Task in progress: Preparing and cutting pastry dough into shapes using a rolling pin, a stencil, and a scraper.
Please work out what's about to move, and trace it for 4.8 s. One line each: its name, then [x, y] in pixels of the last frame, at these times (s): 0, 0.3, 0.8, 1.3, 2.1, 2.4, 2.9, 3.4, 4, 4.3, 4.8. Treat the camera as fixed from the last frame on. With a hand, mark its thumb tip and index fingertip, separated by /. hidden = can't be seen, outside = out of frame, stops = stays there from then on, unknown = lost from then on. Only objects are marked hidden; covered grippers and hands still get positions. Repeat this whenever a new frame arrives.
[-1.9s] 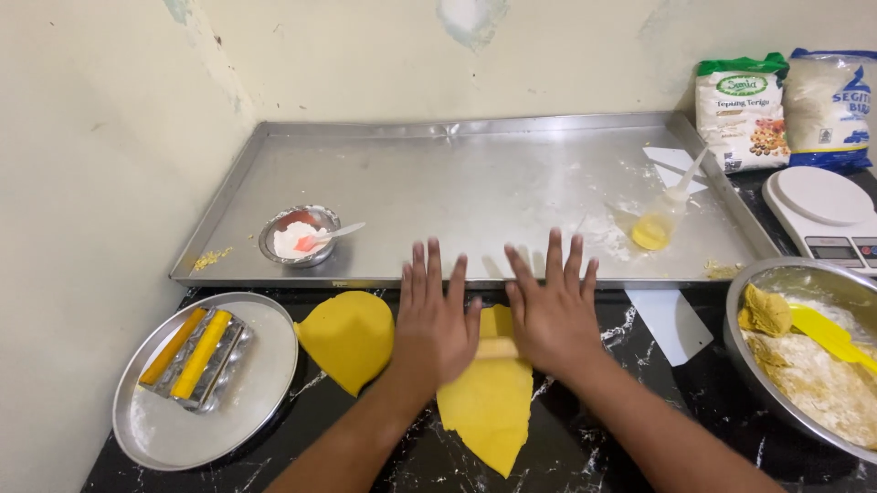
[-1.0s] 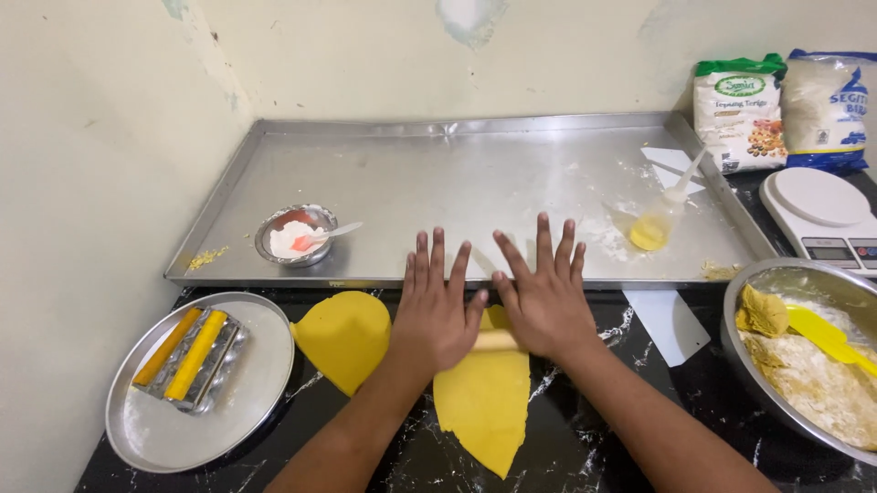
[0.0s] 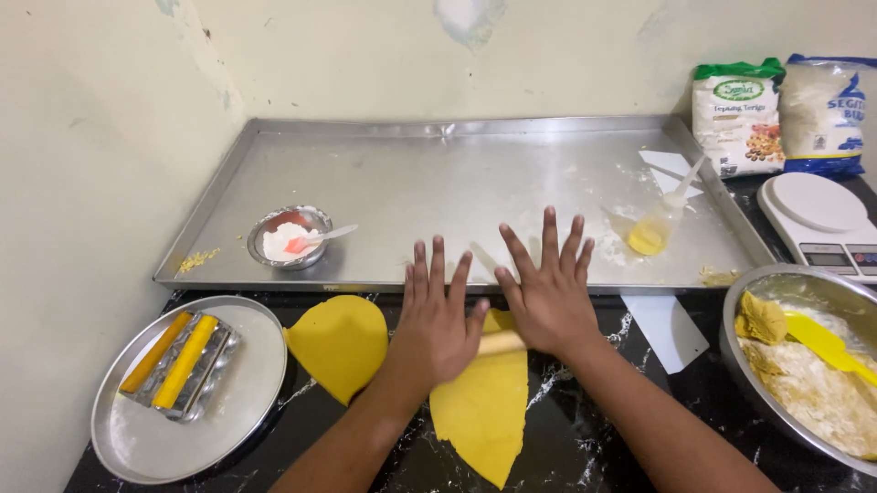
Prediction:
wooden rolling pin: [495, 344] [496, 347] [496, 339] [498, 379] [500, 425] [518, 327] [577, 230] [515, 294] [494, 313] [493, 322] [492, 397]
left hand: [483, 299]/[463, 248] [492, 308]/[478, 252] [487, 306]/[472, 247] [497, 339]/[470, 284] [485, 398]/[464, 325] [444, 317]/[449, 291] [536, 426]/[514, 352] [506, 353]/[497, 343] [511, 280]/[495, 237] [513, 296]/[502, 240] [468, 359]/[461, 308]
right hand: [498, 271]/[506, 222] [509, 284]/[522, 237] [504, 282]/[513, 233] [512, 301]/[522, 247] [504, 441]/[502, 391] [562, 377]/[555, 341] [590, 275]/[604, 258] [544, 320]/[553, 287] [515, 318]/[513, 296] [521, 261]/[531, 228] [485, 413]/[489, 352]

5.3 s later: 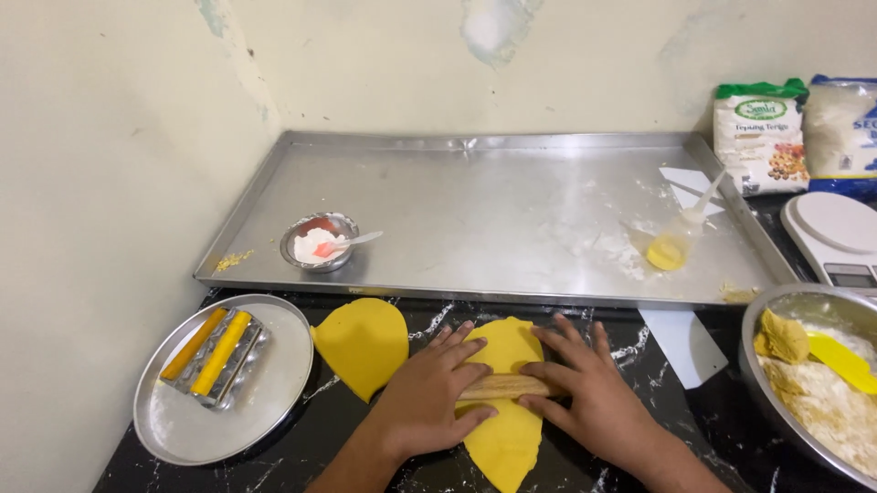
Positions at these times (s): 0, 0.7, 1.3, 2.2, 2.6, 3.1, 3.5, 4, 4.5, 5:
wooden rolling pin: [499, 386] [482, 321] [417, 306] [388, 321] stops
long oval yellow dough sheet: [502, 405] [502, 405] [502, 405] [496, 389] [501, 383] [499, 327] [507, 292] [548, 341] [541, 373] [524, 405]
left hand: [495, 420]/[484, 372] [463, 353]/[447, 326] [403, 325]/[394, 298] [466, 423]/[467, 388] [492, 466]/[485, 440] [505, 353]/[499, 305] [495, 312]/[490, 295] [502, 334]/[467, 268] [514, 418]/[520, 388] [465, 380]/[457, 344]
right hand: [523, 406]/[519, 370] [547, 361]/[577, 293] [496, 437]/[447, 445] outside/[510, 450] [515, 466]/[514, 450] [528, 332]/[525, 319] [537, 275]/[551, 273] [539, 344]/[537, 329] [554, 352]/[545, 306] [520, 339]/[518, 303]

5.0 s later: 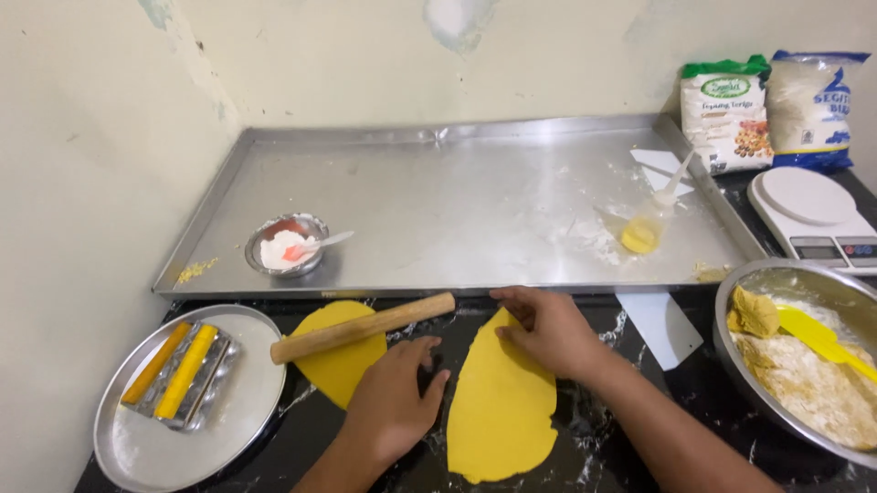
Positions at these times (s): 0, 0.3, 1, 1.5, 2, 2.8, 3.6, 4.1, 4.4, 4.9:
wooden rolling pin: [363, 327] [362, 323] [499, 319] [497, 318] [394, 298] [375, 307] [375, 307] [380, 306] [462, 310] [508, 352]
long oval yellow dough sheet: [503, 400] [500, 397] [500, 397] [500, 397] [500, 397] [501, 401] [526, 407] stops
left hand: [443, 377]/[435, 341] [374, 335]/[363, 292] [509, 336]/[504, 308] [483, 351]/[472, 295] [358, 326]/[351, 293] [475, 382]/[455, 307] [501, 486]/outside [394, 322]/[383, 297] [476, 327]/[467, 291] [492, 283]/[479, 247]
right hand: [498, 332]/[495, 296] [524, 325]/[521, 303] [530, 331]/[556, 326] [522, 332]/[552, 317] [522, 302]/[526, 293] [511, 352]/[510, 334] [512, 329]/[509, 308] [459, 305]/[461, 280] [492, 296]/[510, 304] [539, 313]/[537, 268]

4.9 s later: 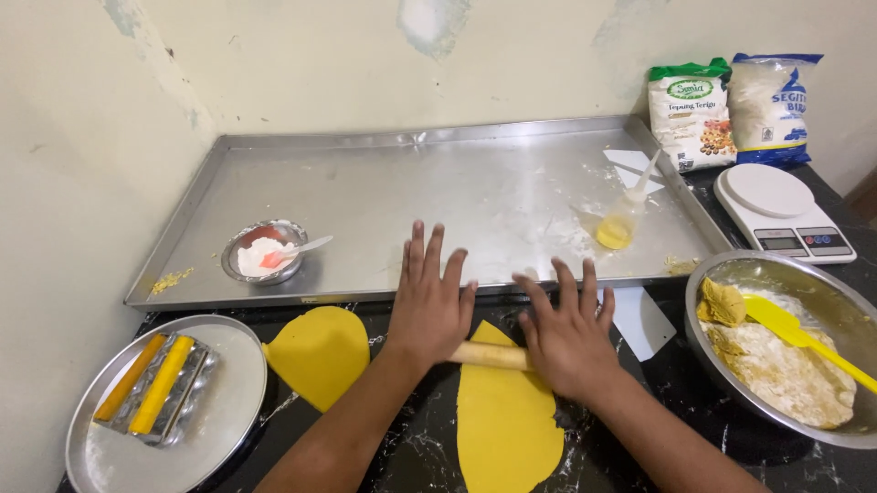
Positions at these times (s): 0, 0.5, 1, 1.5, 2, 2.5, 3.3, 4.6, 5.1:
wooden rolling pin: [491, 356] [493, 349] [490, 339] [490, 323] [507, 368] [489, 317] [510, 379] [512, 379] [495, 325]
left hand: [474, 287]/[460, 252] [481, 279]/[462, 251] [456, 302]/[448, 268] [472, 280]/[452, 240] [498, 359]/[485, 301] [474, 268]/[456, 220] [503, 370]/[482, 312] [501, 352]/[476, 296] [491, 251]/[469, 208]
right hand: [521, 316]/[518, 271] [519, 301]/[520, 254] [504, 277]/[515, 236] [489, 259]/[495, 218] [525, 341]/[522, 291] [491, 248]/[492, 203] [533, 338]/[529, 281] [530, 352]/[521, 300] [526, 242]/[529, 202]

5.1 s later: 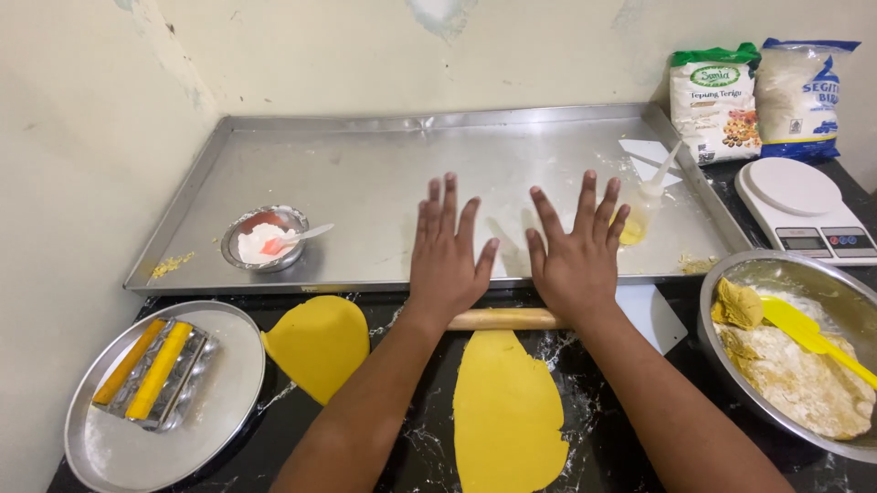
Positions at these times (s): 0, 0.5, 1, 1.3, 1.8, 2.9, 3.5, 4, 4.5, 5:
wooden rolling pin: [499, 319] [510, 389] [493, 321] [491, 311] [506, 342] [509, 344] [513, 360] [511, 350] [513, 383] [507, 421]
left hand: [496, 241]/[474, 196] [493, 359]/[472, 299] [480, 241]/[457, 196] [480, 222]/[456, 189] [504, 289]/[481, 238] [498, 331]/[481, 276] [500, 350]/[481, 306] [488, 324]/[480, 268] [508, 354]/[495, 289] [504, 435]/[495, 390]
right hand: [532, 232]/[537, 190] [537, 368]/[529, 313] [520, 237]/[529, 191] [513, 223]/[520, 180] [523, 286]/[529, 238] [521, 306]/[525, 253] [532, 332]/[525, 281] [518, 260]/[529, 212] [523, 323]/[529, 265] [536, 389]/[531, 326]

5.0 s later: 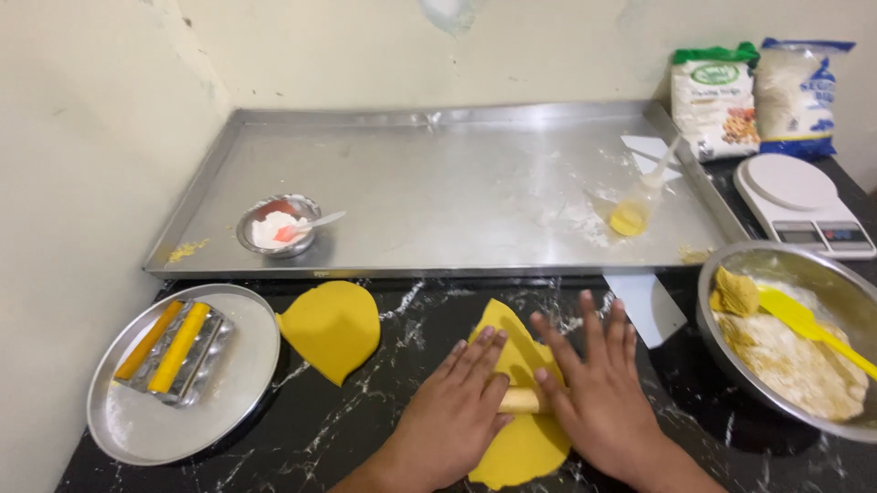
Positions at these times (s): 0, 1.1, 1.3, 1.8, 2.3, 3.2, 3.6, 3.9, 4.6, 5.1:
wooden rolling pin: [513, 400] [416, 223] [425, 226] [430, 236] stops
long oval yellow dough sheet: [515, 390] [515, 390] [515, 390] [515, 390] [514, 399] [517, 397] [518, 348] [523, 319] [500, 267] [516, 336]
left hand: [510, 417]/[500, 374] [407, 235]/[405, 217] [418, 238]/[416, 221] [439, 269]/[434, 242] [509, 341]/[492, 342] [493, 414]/[495, 393] [493, 398]/[504, 380] [480, 345]/[489, 328] [446, 254]/[451, 250] [480, 362]/[487, 346]
right hand: [541, 374]/[536, 313] [529, 302]/[527, 294] [529, 302]/[530, 296] [494, 317]/[496, 290] [524, 313]/[514, 302] [517, 364]/[525, 371] [544, 324]/[535, 321] [556, 300]/[549, 297] [555, 241]/[547, 239] [536, 290]/[528, 278]

